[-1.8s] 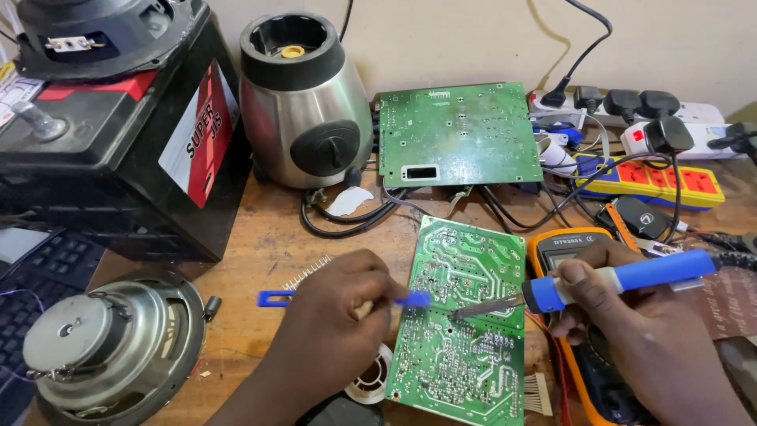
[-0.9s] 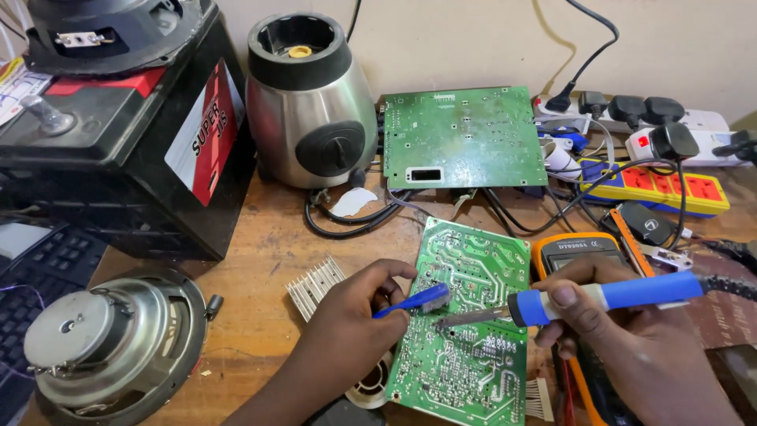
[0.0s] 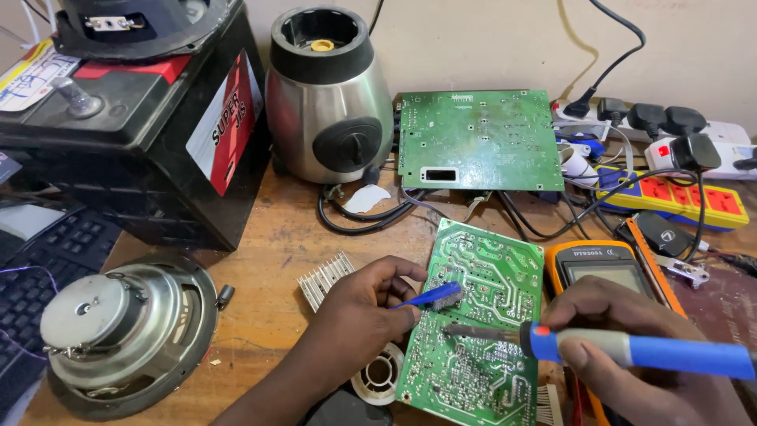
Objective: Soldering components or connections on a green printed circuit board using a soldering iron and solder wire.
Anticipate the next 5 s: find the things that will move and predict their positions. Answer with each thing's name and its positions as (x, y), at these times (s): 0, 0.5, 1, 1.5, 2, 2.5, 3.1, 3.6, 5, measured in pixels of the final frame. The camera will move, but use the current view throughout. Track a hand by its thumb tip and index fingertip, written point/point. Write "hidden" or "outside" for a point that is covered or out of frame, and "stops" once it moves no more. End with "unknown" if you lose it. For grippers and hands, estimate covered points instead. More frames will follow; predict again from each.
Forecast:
blue soldering iron: (601, 348) (607, 376) (609, 373) (605, 380) (606, 373) (625, 355) (630, 354) (610, 362) (636, 338)
small blue brush: (390, 310) (394, 316) (395, 315) (394, 316) (379, 302) (366, 304) (380, 303) (381, 312) (351, 289)
left hand: (417, 311)/(427, 281) (424, 320)/(423, 293) (424, 321)/(424, 291) (424, 320)/(424, 292) (407, 300)/(424, 297) (398, 317)/(423, 325) (409, 312)/(433, 285) (417, 313)/(434, 286) (398, 301)/(415, 288)
right hand: (558, 338)/(545, 329) (577, 374)/(555, 367) (578, 377)/(558, 366) (572, 376)/(551, 378) (575, 371)/(556, 367) (596, 352)/(582, 354) (596, 349)/(574, 344) (576, 360)/(559, 350) (603, 334)/(589, 330)

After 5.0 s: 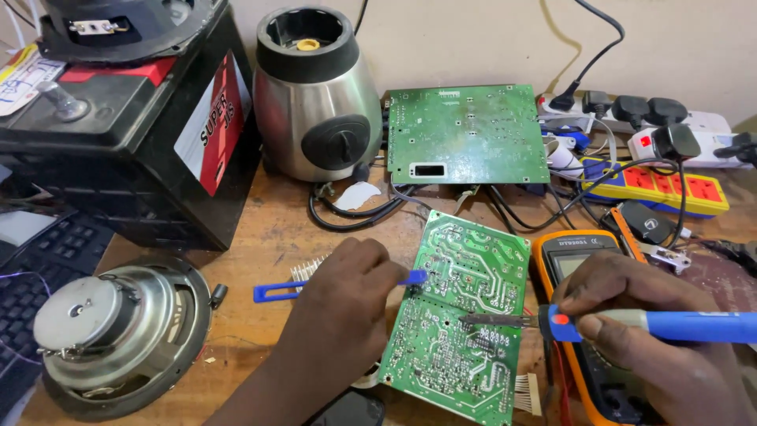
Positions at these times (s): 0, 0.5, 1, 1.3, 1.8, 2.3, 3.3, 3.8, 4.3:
blue soldering iron: (615, 324) (618, 294) (467, 347) (581, 309) (589, 299) (602, 299) (594, 289) (602, 282) (611, 281)
small blue brush: (341, 285) (355, 304) (316, 352) (300, 343) (379, 339) (378, 336) (364, 324) (363, 316) (360, 302)
green circuit board with white traces: (460, 316) (460, 316) (467, 314) (479, 308) stops
left hand: (387, 296)/(403, 282) (392, 300)/(404, 274) (370, 385)/(373, 344) (336, 351)/(361, 311) (436, 329)/(420, 312) (427, 328)/(416, 308) (396, 323)/(438, 310) (414, 323)/(421, 332) (404, 287)/(416, 275)
right hand: (584, 321)/(570, 318) (577, 280)/(549, 262) outside/(450, 377) (567, 335)/(531, 308) (583, 275)/(547, 291) (595, 273)/(565, 293) (578, 275)/(548, 283) (595, 262)/(559, 273) (597, 260)/(561, 272)

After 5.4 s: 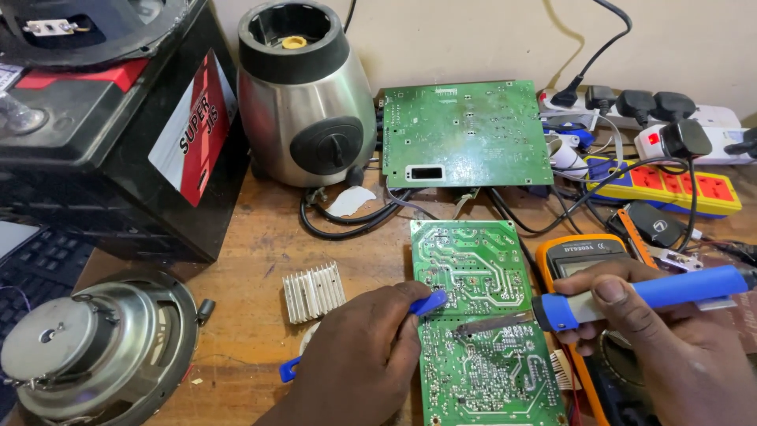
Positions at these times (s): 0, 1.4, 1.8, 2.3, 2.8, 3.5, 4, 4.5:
blue soldering iron: (603, 303) (615, 294) (618, 298) (587, 299) (585, 299) (589, 316) (590, 312) (604, 298)
small blue brush: (364, 334) (345, 314) (351, 311) (361, 319) (360, 319) (363, 320) (353, 318) (358, 334)
green circuit board with white traces: (481, 319) (467, 310) stops
left hand: (414, 320)/(430, 284) (402, 312)/(424, 278) (396, 293)/(414, 279) (403, 293)/(419, 278) (404, 293)/(422, 283) (403, 296)/(421, 286) (404, 303)/(418, 294) (412, 328)/(417, 333)
right hand: (599, 273)/(560, 290) (610, 270)/(568, 281) (608, 273)/(567, 283) (585, 279)/(545, 285) (586, 276)/(546, 285) (585, 298)/(544, 308) (580, 289)/(543, 303) (595, 273)/(560, 295)

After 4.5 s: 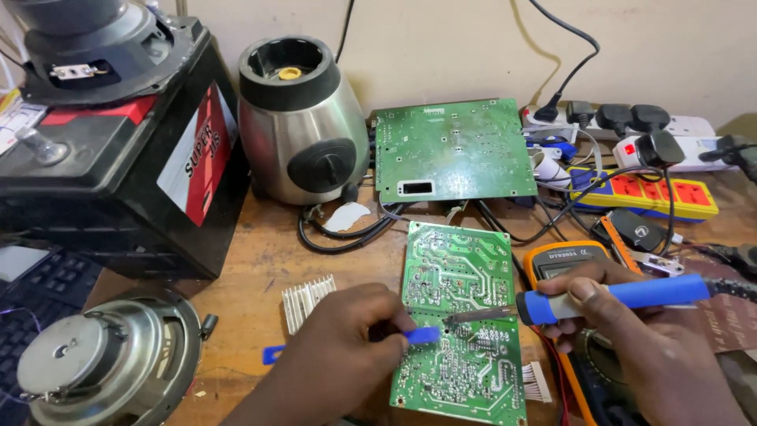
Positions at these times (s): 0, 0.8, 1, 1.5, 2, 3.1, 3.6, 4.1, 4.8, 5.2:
blue soldering iron: (582, 302) (564, 305) (558, 308) (558, 313) (560, 314) (553, 309) stops
small blue brush: (352, 344) (364, 327) (364, 327) (364, 328) (336, 340) (351, 324) (349, 328) stops
left hand: (403, 337)/(409, 342) (393, 305)/(408, 298) (393, 305)/(408, 299) (394, 305)/(409, 300) (389, 326)/(399, 330) (386, 302)/(400, 294) (386, 303)/(401, 293) (388, 305)/(401, 298) (393, 307)/(404, 288) (394, 306)/(404, 289)
right hand: (573, 279)/(543, 301) (563, 283)/(524, 294) (556, 288)/(520, 296) (553, 293)/(518, 299) (550, 298)/(521, 303) (551, 294)/(515, 294) (554, 291)/(517, 297) (556, 287)/(518, 295) (556, 283)/(519, 294) (559, 280)/(520, 291)

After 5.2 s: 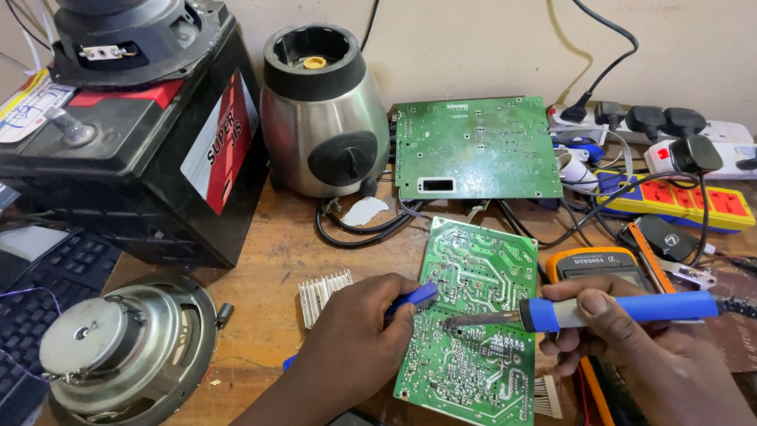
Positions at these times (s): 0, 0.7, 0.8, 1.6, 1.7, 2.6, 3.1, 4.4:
blue soldering iron: (584, 312) (586, 311) (587, 311) (588, 314) (599, 315) (604, 310) (589, 309) (586, 308)
small blue brush: (363, 325) (365, 325) (364, 325) (369, 344) (362, 337) (361, 332) (370, 320) (372, 325)
left hand: (413, 304)/(422, 288) (411, 306)/(422, 292) (412, 305)/(421, 293) (425, 340)/(428, 329) (417, 334)/(420, 325) (408, 321)/(414, 321) (406, 300)/(421, 290) (409, 305)/(424, 297)
right hand: (587, 286)/(543, 296) (586, 286)/(543, 294) (583, 289)/(545, 295) (587, 295)/(547, 297) (597, 292)/(559, 302) (599, 286)/(561, 297) (595, 285)/(551, 288) (570, 296)/(545, 300)

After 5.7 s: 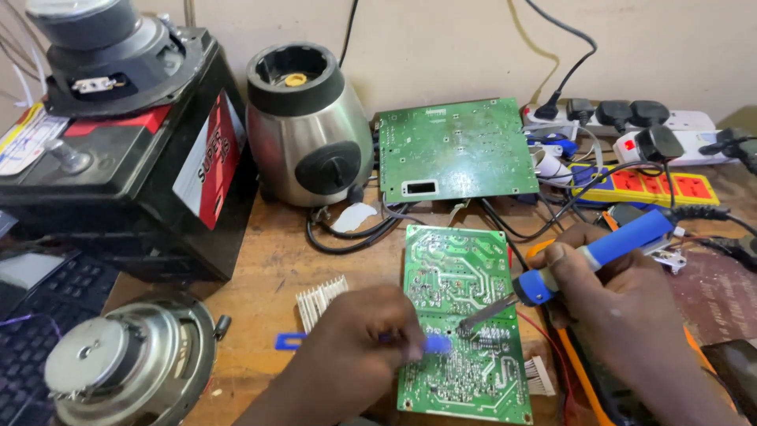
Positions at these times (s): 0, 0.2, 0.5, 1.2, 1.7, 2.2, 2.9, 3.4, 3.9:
blue soldering iron: (570, 267) (571, 268) (568, 270) (546, 275) (552, 280) (554, 281) (557, 289) (556, 282) (560, 288)
small blue brush: (363, 342) (353, 329) (349, 323) (361, 316) stops
left hand: (414, 351)/(417, 355) (394, 335)/(407, 339) (392, 305)/(387, 305) (402, 309)/(409, 278) stops
right hand: (555, 249)/(541, 273) (556, 249)/(540, 273) (554, 253)/(536, 274) (542, 250)/(510, 272) (545, 258)/(516, 282) (545, 260)/(519, 282) (547, 265)/(524, 290) (545, 264)/(522, 280) (549, 266)/(524, 288)

